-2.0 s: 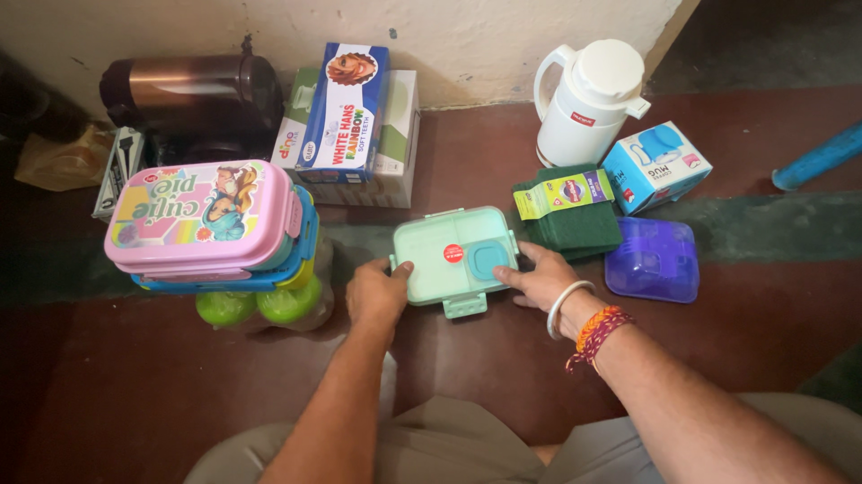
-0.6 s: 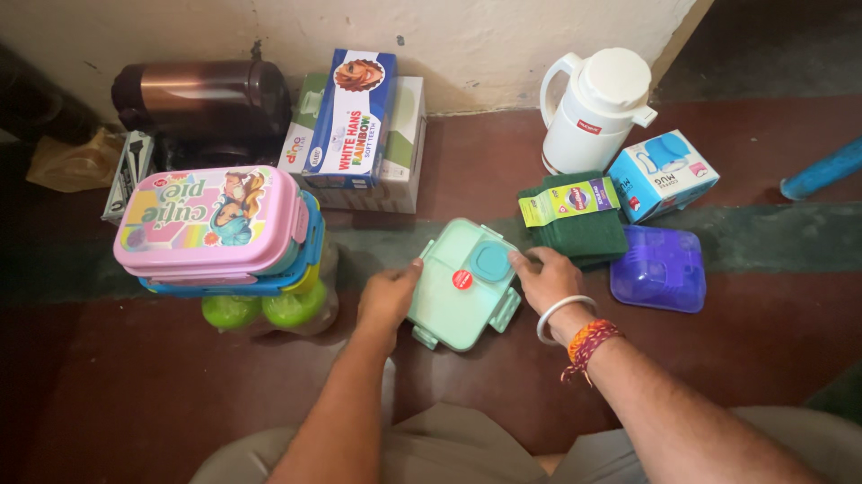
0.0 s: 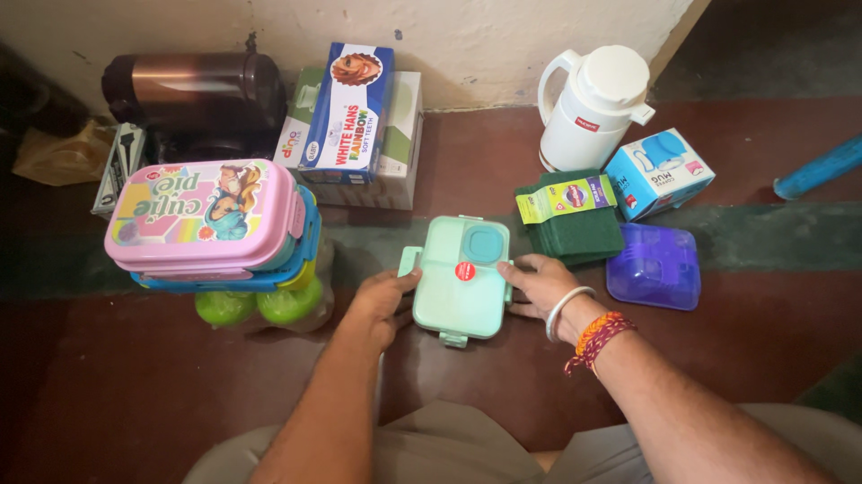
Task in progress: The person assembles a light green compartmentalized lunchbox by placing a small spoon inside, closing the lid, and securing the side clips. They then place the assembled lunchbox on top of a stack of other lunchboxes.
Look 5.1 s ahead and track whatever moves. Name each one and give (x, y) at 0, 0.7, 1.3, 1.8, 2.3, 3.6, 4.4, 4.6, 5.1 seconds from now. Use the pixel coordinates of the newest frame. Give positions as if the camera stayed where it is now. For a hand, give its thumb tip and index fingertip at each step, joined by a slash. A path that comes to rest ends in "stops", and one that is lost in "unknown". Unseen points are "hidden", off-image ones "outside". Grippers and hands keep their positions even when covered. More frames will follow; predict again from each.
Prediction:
light green compartment lunchbox: (461, 277) (464, 276) (464, 277) (464, 274) (464, 261) (470, 260) stops
left hand: (419, 271)/(420, 268) (422, 267)/(418, 264) (438, 274)/(422, 263) (436, 269)/(419, 263) (436, 271)/(421, 293) (426, 265)/(406, 253) stops
right hand: (502, 266)/(514, 263) (500, 266)/(510, 276) (502, 265)/(505, 278) (477, 297)/(499, 279) (501, 274)/(532, 256) (505, 264)/(538, 249) (506, 265)/(532, 251) (506, 264)/(529, 253) (506, 260)/(514, 265)

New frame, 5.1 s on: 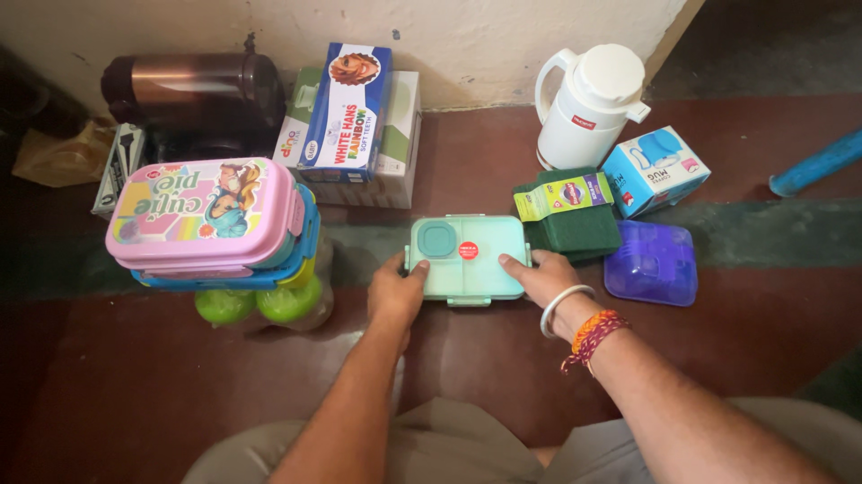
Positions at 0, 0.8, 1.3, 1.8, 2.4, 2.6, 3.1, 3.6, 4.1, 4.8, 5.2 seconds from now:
light green compartment lunchbox: (467, 257) (448, 140) (189, 175) (178, 171) stops
stack of dark green scouring pads: (570, 216) (570, 216) (570, 216) (570, 216) (570, 216) (570, 216) (535, 219) (489, 254) stops
yellow-green paper label sleeve: (563, 196) (563, 196) (563, 196) (563, 196) (563, 196) (563, 196) (530, 205) (472, 242) (467, 239) (467, 246) (456, 248)
left hand: (425, 264)/(404, 252) (360, 199)/(400, 199) (386, 214)/(406, 209) (393, 231)/(413, 203) (411, 233)/(417, 239) (417, 237)/(422, 246) (431, 246)/(433, 256) (470, 270)/(423, 238) (483, 275)/(425, 238) (452, 260)/(445, 267) (447, 258)/(441, 264)
right hand: (503, 258)/(511, 263) (537, 168)/(516, 163) (253, 146)/(301, 159) (254, 163)/(300, 190) (518, 210)/(539, 185) (546, 230)/(596, 178) (522, 253)/(563, 189) (506, 257)/(546, 217) (510, 252)/(522, 233) (507, 239)/(507, 213) (508, 240)/(504, 215)

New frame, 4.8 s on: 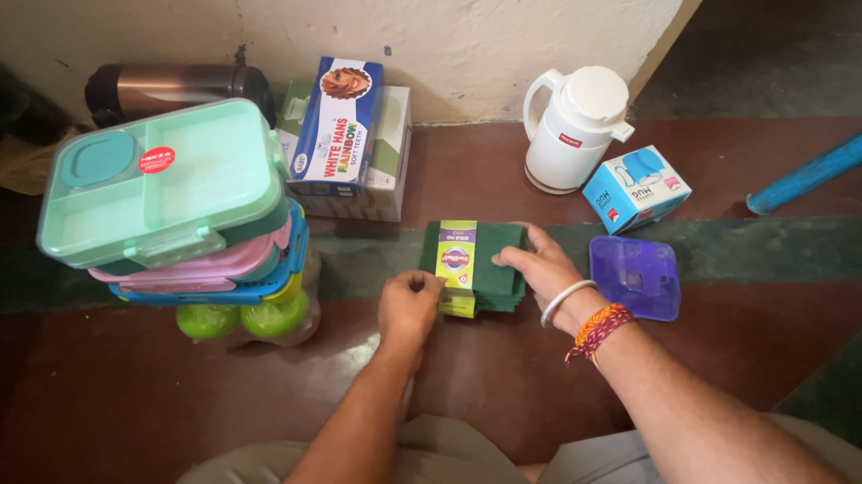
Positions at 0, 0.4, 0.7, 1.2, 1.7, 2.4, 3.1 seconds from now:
stack of dark green scouring pads: (474, 266) (478, 267) (512, 245) (468, 258) (520, 197) (516, 249) (518, 244)
yellow-green paper label sleeve: (457, 265) (446, 267) (388, 264) (472, 240) (614, 198) stops
left hand: (441, 276)/(434, 283) (436, 274)/(429, 279) (387, 267)/(388, 269) (417, 269)/(434, 266) (422, 257)/(427, 261) (477, 291)/(459, 261) (456, 256)/(453, 255)
right hand: (496, 256)/(495, 230) (497, 257)/(493, 232) (548, 221)/(535, 218) (512, 232)/(496, 232) (536, 201)/(562, 174) (528, 265)/(564, 231) (506, 272)/(547, 219)

